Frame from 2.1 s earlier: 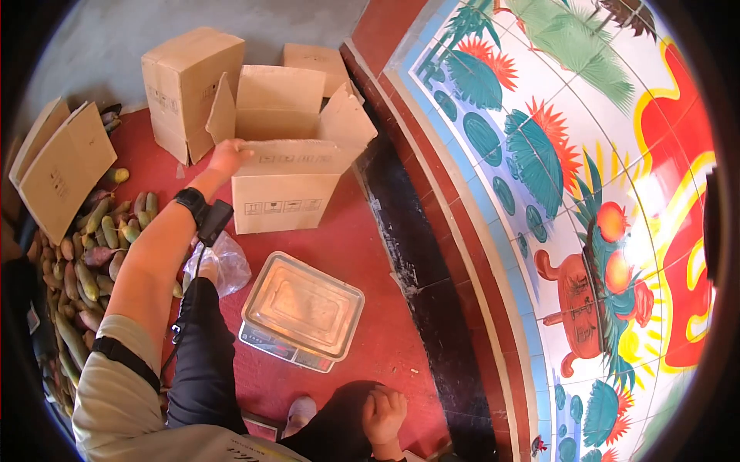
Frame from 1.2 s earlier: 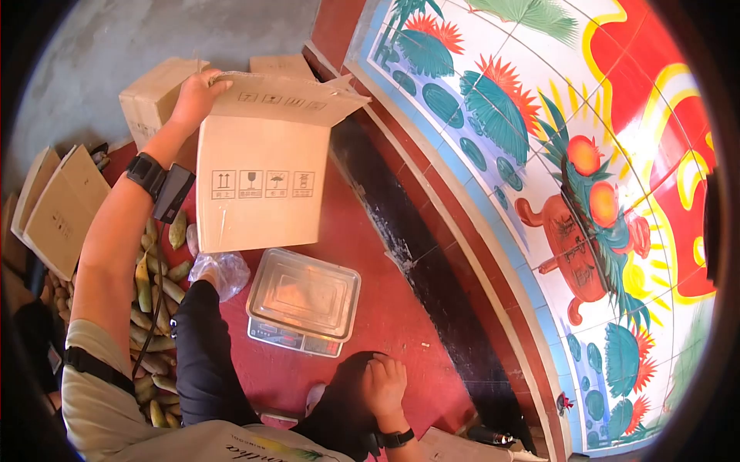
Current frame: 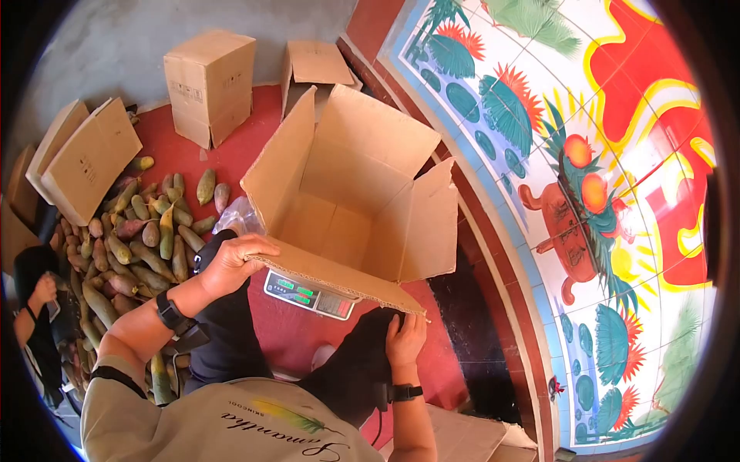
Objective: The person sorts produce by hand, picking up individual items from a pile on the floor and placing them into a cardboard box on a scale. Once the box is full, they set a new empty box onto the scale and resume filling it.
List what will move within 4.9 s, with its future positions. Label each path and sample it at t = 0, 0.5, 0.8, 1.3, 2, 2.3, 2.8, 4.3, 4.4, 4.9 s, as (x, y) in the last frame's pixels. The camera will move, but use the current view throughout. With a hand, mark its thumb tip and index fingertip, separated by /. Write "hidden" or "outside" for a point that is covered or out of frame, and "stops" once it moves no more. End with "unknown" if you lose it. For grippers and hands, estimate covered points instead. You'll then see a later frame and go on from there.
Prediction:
dark green radish with yellow end: hidden hidden hidden hidden hidden hidden hidden (162, 354) (157, 340) (168, 311)
left hand: (263, 263)/(274, 252) (261, 256)/(271, 249) (260, 254)/(271, 239) (229, 230)/(229, 203) (258, 258)/(266, 235) (251, 256)/(258, 232) (156, 286)/(156, 287) (173, 370)/(155, 356) (171, 359)/(151, 344) (161, 317)/(143, 313)

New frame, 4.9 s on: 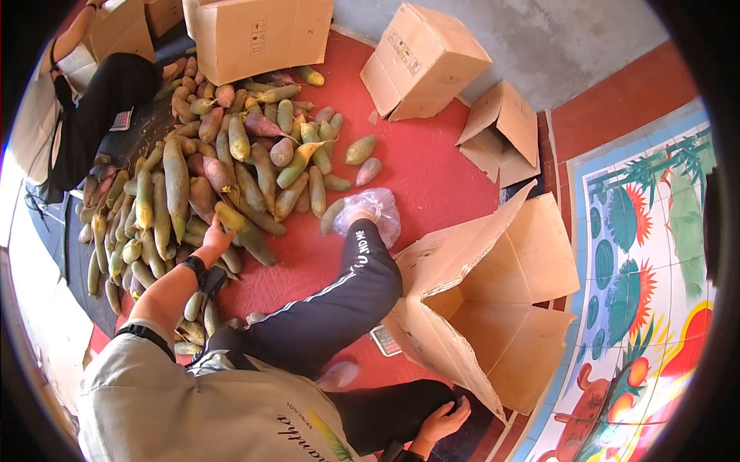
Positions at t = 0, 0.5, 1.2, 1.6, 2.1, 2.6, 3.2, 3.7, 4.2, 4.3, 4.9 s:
long green radish: (176, 176) (176, 176) (175, 167) (226, 142) (489, 208) (492, 300) (473, 306) (448, 303) (436, 311) stops
left hand: (233, 233)/(216, 213) (217, 215)/(216, 196) (182, 187)/(175, 181) (195, 156)/(208, 153) (465, 208)/(470, 197) (522, 311)/(509, 294) (496, 321)/(496, 310) (473, 316)/(475, 311) (479, 306)/(480, 305) (492, 305)/(490, 305) (490, 340)/(505, 323)

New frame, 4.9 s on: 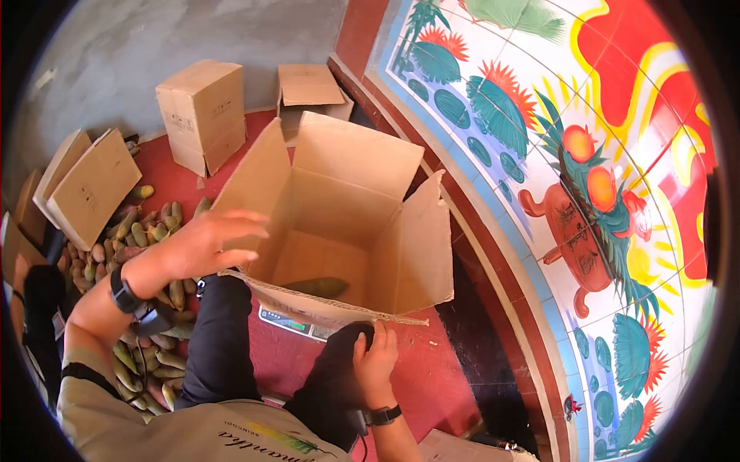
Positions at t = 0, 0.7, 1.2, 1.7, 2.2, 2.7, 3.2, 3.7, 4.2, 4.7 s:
plump pinkish-brown radish: (129, 332) (129, 332) (129, 332) (128, 331) (135, 337) (132, 338) (124, 251) (290, 232) hidden hidden
left hand: (250, 266)/(262, 243) (160, 364)/(158, 356) (161, 380)/(154, 370) (126, 334)/(119, 323) (125, 333)/(114, 319) (136, 337)/(126, 322) (113, 270)/(96, 243) (274, 251)/(274, 195) (303, 242)/(309, 220) (252, 308)/(251, 267)
right hand: (362, 334)/(376, 320) (372, 339)/(379, 322) (376, 338)/(382, 324) (379, 340)/(384, 326) (367, 339)/(375, 326) (369, 341)/(378, 328) (371, 343)/(382, 330) (376, 343)/(387, 332) (370, 339)/(381, 326) (367, 340)/(380, 323)

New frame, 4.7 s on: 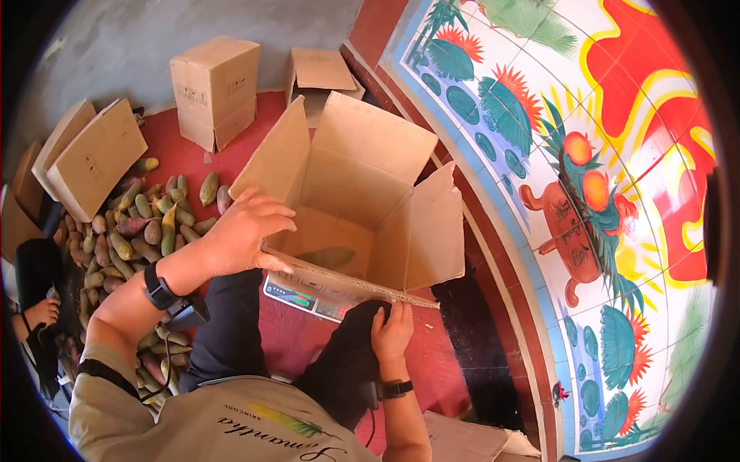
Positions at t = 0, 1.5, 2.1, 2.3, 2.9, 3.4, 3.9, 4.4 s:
stubby pale green radish: (172, 335) (172, 335) (172, 335) (172, 335) (184, 347) (186, 333) (181, 219) (292, 188)
left hand: (289, 270)/(289, 230) (168, 371)/(164, 363) (178, 374)/(166, 356) (171, 352)/(159, 331) (178, 354)/(172, 347) (187, 334)/(178, 332) (166, 242)/(165, 227) (276, 201)/(275, 172)

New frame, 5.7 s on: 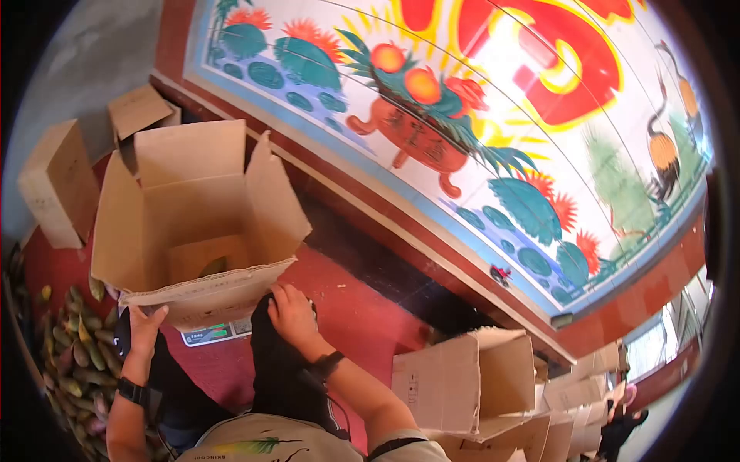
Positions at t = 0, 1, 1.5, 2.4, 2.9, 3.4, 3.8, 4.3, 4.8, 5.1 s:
left hand: (164, 312)/(143, 285) (168, 299)/(158, 280) (169, 299)/(156, 282) (173, 310)/(154, 283) (177, 315)/(148, 287) (203, 344)/(188, 326) (206, 351)/(204, 341) (217, 364)/(219, 353) (139, 383)/(142, 377) (197, 441)/(197, 440)
right hand: (274, 302)/(276, 285) (271, 303)/(269, 284) (271, 300)/(269, 284) (411, 282)/(407, 275) (278, 317)/(277, 307) (276, 315)/(273, 305) (277, 315)/(275, 305) (276, 316)/(274, 305) (279, 317)/(277, 306) (282, 318)/(278, 307)

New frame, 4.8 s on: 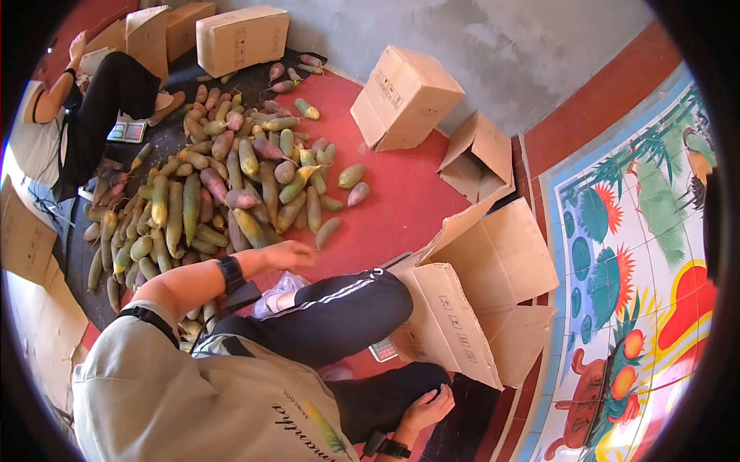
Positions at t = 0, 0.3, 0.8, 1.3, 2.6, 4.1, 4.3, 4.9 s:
left hand: (311, 266)/(315, 266) (241, 308)/(241, 306) (236, 333)/(243, 330) (233, 332)/(244, 328) (216, 326)/(217, 322) (223, 262)/(230, 245) (241, 290)/(250, 278) (253, 335)/(272, 327)

